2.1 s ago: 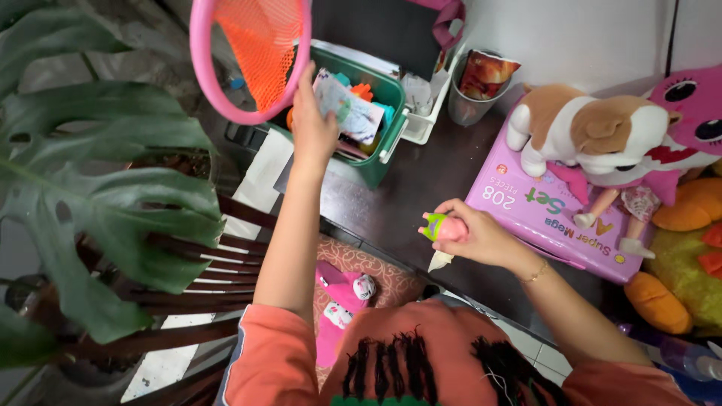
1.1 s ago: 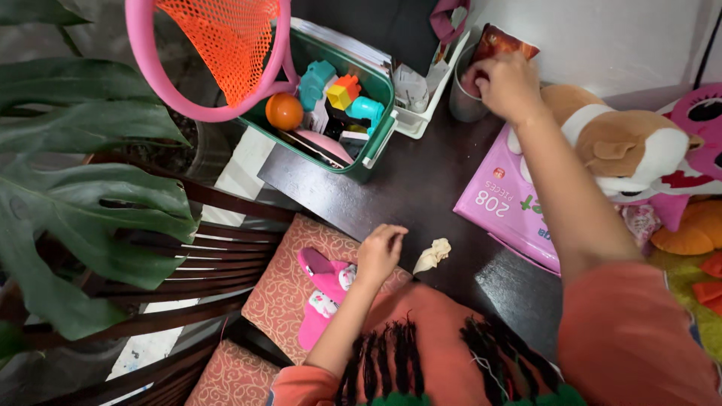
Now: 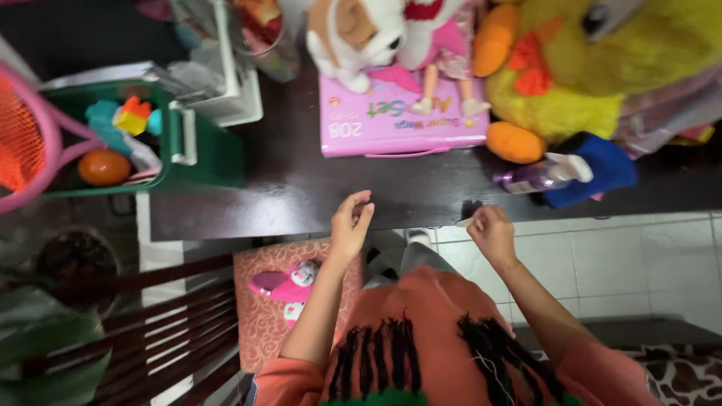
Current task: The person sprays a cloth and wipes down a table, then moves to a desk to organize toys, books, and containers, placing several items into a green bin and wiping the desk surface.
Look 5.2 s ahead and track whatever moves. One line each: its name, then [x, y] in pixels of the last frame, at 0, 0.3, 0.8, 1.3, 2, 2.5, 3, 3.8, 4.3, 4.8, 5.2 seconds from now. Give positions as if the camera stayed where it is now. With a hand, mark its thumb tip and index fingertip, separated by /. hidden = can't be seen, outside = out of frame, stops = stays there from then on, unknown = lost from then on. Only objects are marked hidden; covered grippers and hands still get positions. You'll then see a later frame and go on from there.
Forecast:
crumpled beige scrap: [466, 222] [638, 206] hidden hidden hidden hidden hidden hidden hidden hidden hidden
purple spray bottle: [541, 176] [541, 176] [524, 175] [524, 222] [397, 268] [366, 241] [368, 230] [270, 283] [226, 298] [257, 292] [261, 280]
blue cloth: [594, 169] [594, 169] [594, 169] [546, 180] [360, 262] [270, 321] [236, 328] [266, 252] [314, 181] [300, 153] [315, 155]
left hand: [371, 207]/[367, 194] [441, 202]/[437, 185] [535, 197]/[509, 155] [531, 242]/[528, 210] [415, 283]/[383, 252] [293, 307]/[263, 281] [260, 313]/[227, 296] [309, 288]/[286, 266] [264, 293]/[235, 278] [287, 283]/[262, 276] [289, 272]/[264, 263]
right hand: [477, 223]/[480, 218] [636, 209]/[641, 213] [658, 251]/[671, 240] [549, 192]/[547, 172] [395, 300]/[372, 258] [350, 231]/[335, 197] [349, 219]/[344, 194] [294, 266]/[267, 222] [303, 225]/[297, 195] [284, 148]/[282, 125] [310, 141]/[302, 119]

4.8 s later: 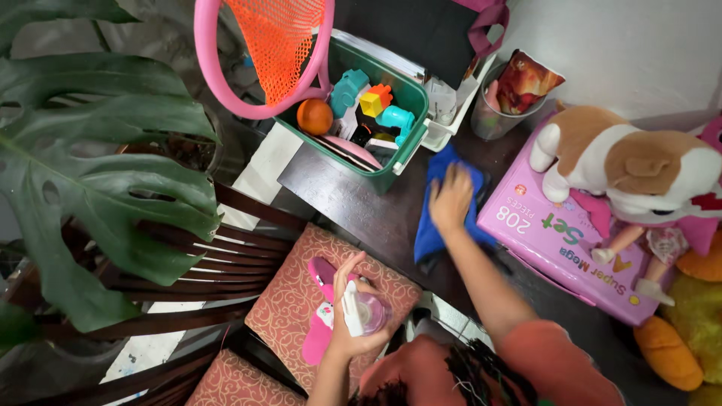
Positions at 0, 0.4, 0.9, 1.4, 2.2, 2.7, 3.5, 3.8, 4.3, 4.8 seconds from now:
purple spray bottle: [364, 311] [369, 301] [356, 276] [323, 289] [354, 301] [418, 355] outside outside [451, 370] [383, 344]
blue cloth: [449, 205] [452, 211] [425, 236] [356, 226] [533, 345] [551, 373] outside outside outside [416, 255]
left hand: [390, 322]/[374, 299] [392, 311]/[378, 287] [374, 292]/[362, 260] [346, 298]/[330, 275] [376, 317]/[363, 290] [439, 376]/[430, 341] outside/[521, 392] outside/[507, 372] [471, 377]/[473, 340] [403, 351]/[409, 304]
right hand: [434, 188]/[449, 171] [452, 194]/[461, 174] [413, 234]/[440, 207] [351, 240]/[334, 220] [505, 337]/[523, 314] [535, 365]/[543, 339] outside outside outside/[609, 386] [394, 257]/[396, 228]

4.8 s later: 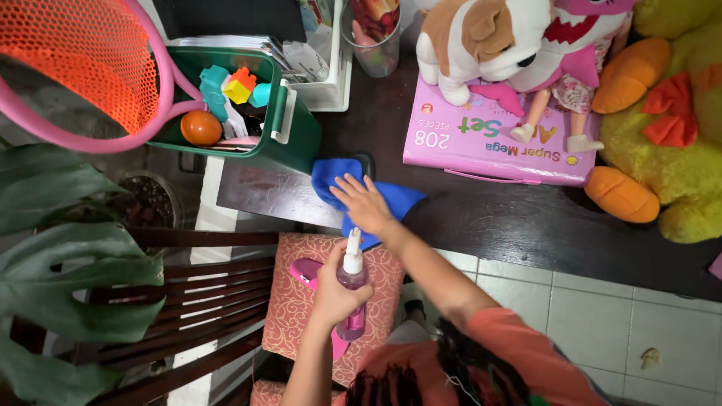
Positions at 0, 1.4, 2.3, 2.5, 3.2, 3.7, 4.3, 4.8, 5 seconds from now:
purple spray bottle: [352, 288] [540, 262] [530, 258] [491, 266] [446, 282] [452, 258] [442, 267] [546, 282] [622, 303]
blue cloth: [361, 198] outside outside outside outside [703, 275] [508, 224] [649, 253] [635, 249]
brown and white plush hamster: outside outside outside [690, 188] [493, 83] [518, 94] stops
left hand: [373, 284]/[362, 242] [559, 261]/[551, 211] [554, 257]/[544, 208] [512, 263]/[498, 215] [466, 281]/[451, 234] [472, 262]/[464, 215] [462, 270]/[450, 222] [566, 291]/[568, 236] [636, 318]/[649, 262]
right hand: [351, 212]/[338, 185] [613, 267]/[632, 229] outside [666, 191]/[701, 129] [466, 107]/[499, 59] [627, 272]/[644, 257] [469, 228]/[457, 203] [569, 257]/[573, 229] [562, 249]/[564, 224]

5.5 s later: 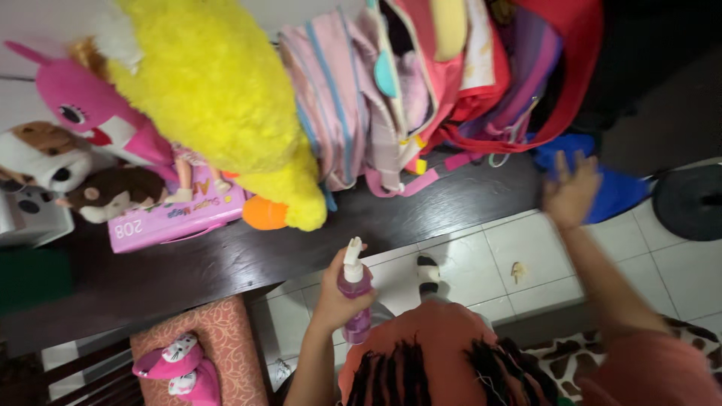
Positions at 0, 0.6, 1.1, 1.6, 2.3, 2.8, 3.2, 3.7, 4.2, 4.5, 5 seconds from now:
purple spray bottle: [355, 291] [395, 263] [473, 245] [607, 235] [627, 204] [649, 197] [674, 207] [662, 200] [657, 204] [667, 195] [649, 197]
blue cloth: [589, 180] [535, 180] [437, 203] outside outside [710, 157] outside [719, 166] outside outside outside
left hand: [372, 294]/[364, 248] [417, 268]/[411, 218] [494, 261]/[496, 206] [635, 250]/[628, 198] [665, 197]/[636, 161] [682, 198]/[662, 161] [706, 210]/[696, 163] [691, 205]/[678, 152] [685, 208]/[676, 151] [694, 206]/[685, 149] [677, 204]/[670, 148]
right hand: [539, 181]/[550, 157] [508, 215]/[491, 189] [428, 239]/[414, 217] [662, 140]/[674, 111] [719, 154]/outside [609, 190]/[616, 163] [639, 143]/[640, 121] [595, 179]/[599, 162] [664, 128]/[664, 123] [671, 130]/[676, 122] [668, 123]/[682, 102]

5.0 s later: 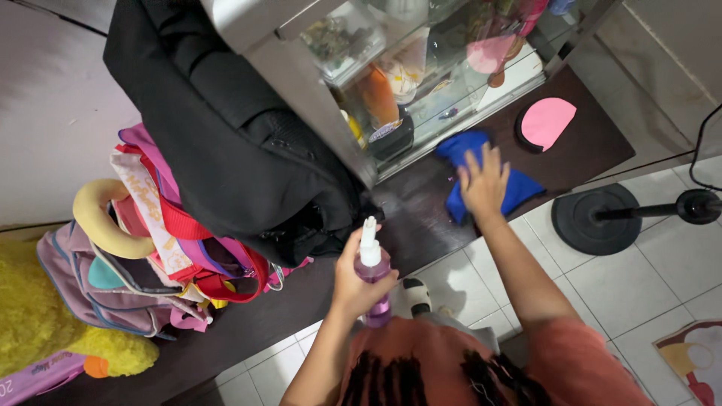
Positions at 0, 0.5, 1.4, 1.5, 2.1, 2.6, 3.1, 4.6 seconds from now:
purple spray bottle: [372, 271] [369, 268] [378, 266] [377, 268] [374, 262] [381, 259] [365, 279] outside
blue cloth: [483, 177] [478, 209] [446, 208] [450, 206] [450, 206] [482, 196] [535, 125] hidden
round pink and black pouch: [545, 124] [545, 124] [545, 124] [545, 124] [504, 126] [502, 192] [502, 192] outside
left hand: [397, 271]/[380, 226] [393, 268]/[373, 223] [400, 270]/[383, 223] [400, 271]/[384, 224] [396, 263]/[379, 218] [402, 260]/[386, 216] [385, 278]/[363, 235] outside/[116, 397]
right hand: [454, 175]/[458, 157] [453, 214]/[443, 196] [422, 199]/[429, 179] [458, 167]/[478, 150] [486, 136]/[497, 141] [456, 207]/[445, 199] [499, 122]/[506, 96] [137, 352]/[141, 331]

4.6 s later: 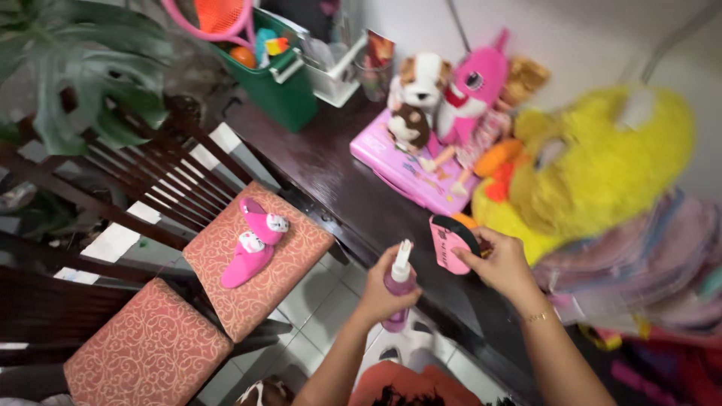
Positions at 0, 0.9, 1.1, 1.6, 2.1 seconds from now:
purple spray bottle: [398, 286] [296, 202] [289, 193] [285, 184] [352, 190]
round pink and black pouch: [453, 245] [340, 35] [350, 52] [360, 54] [360, 54]
left hand: [419, 292]/[409, 245] [311, 205]/[307, 174] [303, 199]/[300, 168] [298, 192]/[298, 161] [360, 204]/[367, 171]
right hand: [456, 249]/[469, 241] [373, 47]/[370, 27] [379, 63]/[376, 47] [390, 74]/[388, 53] [372, 142]/[376, 132]

